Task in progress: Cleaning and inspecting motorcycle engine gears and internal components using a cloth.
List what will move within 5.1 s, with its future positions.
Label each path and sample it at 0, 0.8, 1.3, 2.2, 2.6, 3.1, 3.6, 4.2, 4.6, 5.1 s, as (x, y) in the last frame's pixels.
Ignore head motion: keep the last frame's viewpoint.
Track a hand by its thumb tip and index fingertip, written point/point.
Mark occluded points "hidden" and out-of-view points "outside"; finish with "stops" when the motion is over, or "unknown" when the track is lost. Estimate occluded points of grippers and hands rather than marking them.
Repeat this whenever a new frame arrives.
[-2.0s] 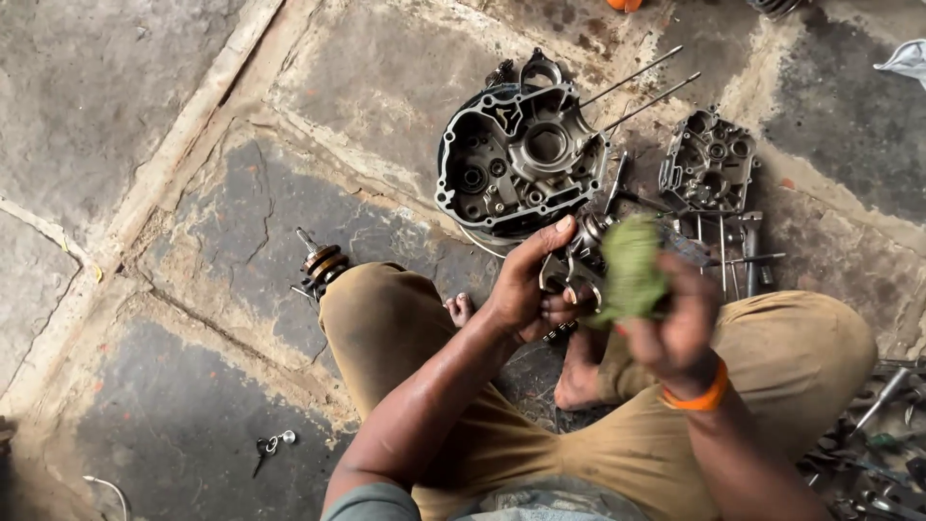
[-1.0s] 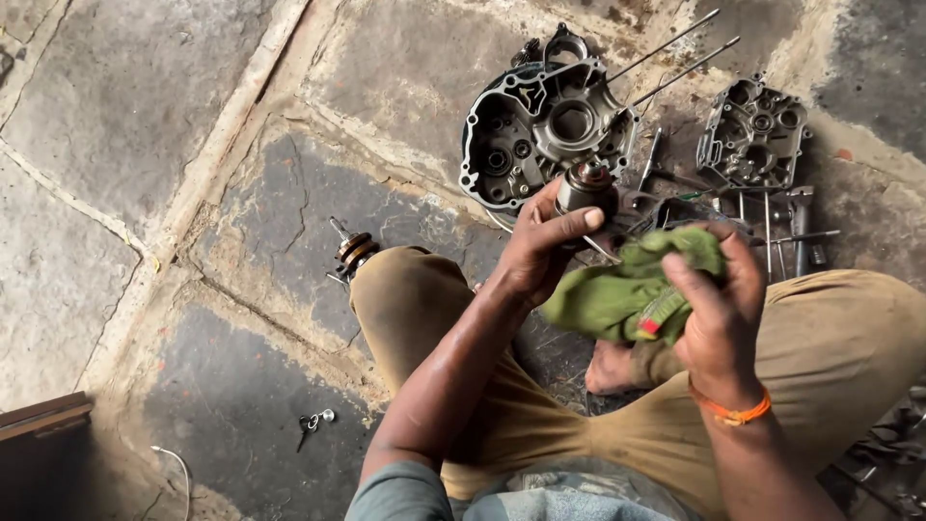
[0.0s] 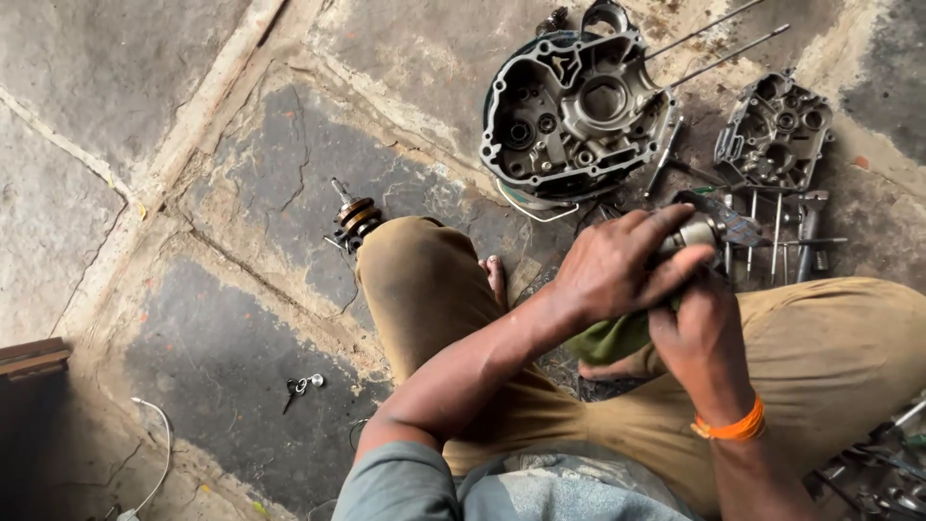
green cloth: (613, 334) (706, 354) (675, 310) (696, 263) (717, 203) (676, 240) (664, 231) (639, 241) (675, 224) (655, 224)
metal gear shift drum with forks: (683, 240) (668, 242) (701, 236) (685, 223) (674, 209) (666, 199) (629, 197) (614, 215) (617, 198) (605, 210)
left hand: (697, 260)/(683, 199) (635, 198)/(666, 202) (702, 248)/(717, 242) (663, 254)/(682, 188) (644, 182)/(661, 205) (626, 179)/(637, 169) (617, 172)/(639, 183) (616, 196)/(620, 193) (612, 186)/(625, 173) (611, 189)/(610, 176)
right hand: (652, 291)/(659, 271) (771, 327)/(759, 293) (766, 270)/(741, 255) (731, 244)/(734, 217) (674, 229)/(722, 199) (656, 218)/(693, 191) (666, 214)/(673, 188) (614, 283)/(631, 244) (694, 238)/(748, 161) (600, 255)/(636, 196)

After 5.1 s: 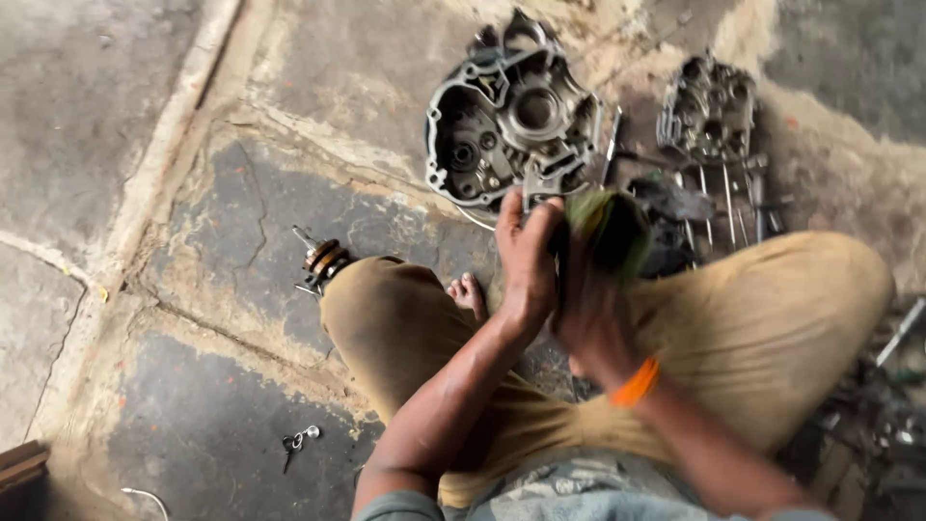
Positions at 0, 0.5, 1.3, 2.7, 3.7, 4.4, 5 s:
green cloth: (608, 229) (583, 258) (569, 281) (594, 174) (591, 202) (685, 225) (639, 214)
metal gear shift drum with forks: (557, 224) (540, 206) (538, 212) (539, 206) (590, 260) (604, 271) (596, 275)
left hand: (558, 203)/(555, 190) (523, 187)/(552, 184) (509, 178)/(523, 213) (511, 173)/(521, 205) (610, 228)/(588, 251) (607, 240)/(598, 266) (612, 251)/(609, 266)
right hand: (563, 267)/(583, 206) (576, 276)/(620, 187) (554, 310)/(587, 224) (563, 225)/(562, 157) (594, 209)/(601, 195) (655, 223)/(636, 206) (654, 178)/(649, 175)

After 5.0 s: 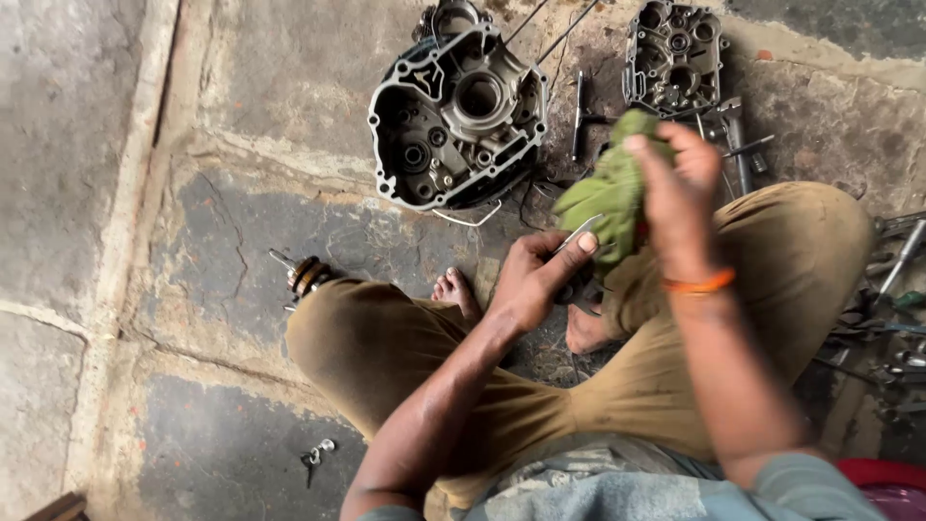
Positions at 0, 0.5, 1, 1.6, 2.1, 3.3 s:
green cloth: (611, 195) (601, 225) (582, 204) (551, 199) (576, 219) (729, 220)
metal gear shift drum with forks: (576, 263) (553, 244) (533, 233) (517, 230) (524, 228) (492, 222)
left hand: (586, 239)/(590, 252) (543, 208)/(559, 234) (514, 214)/(533, 212) (483, 216)/(511, 212) (489, 215)/(517, 209) (458, 193)/(501, 200)
right hand: (621, 155)/(615, 152) (640, 180)/(616, 179) (595, 217)/(580, 206) (547, 210)/(550, 202) (584, 203)/(585, 193) (730, 168)/(744, 171)

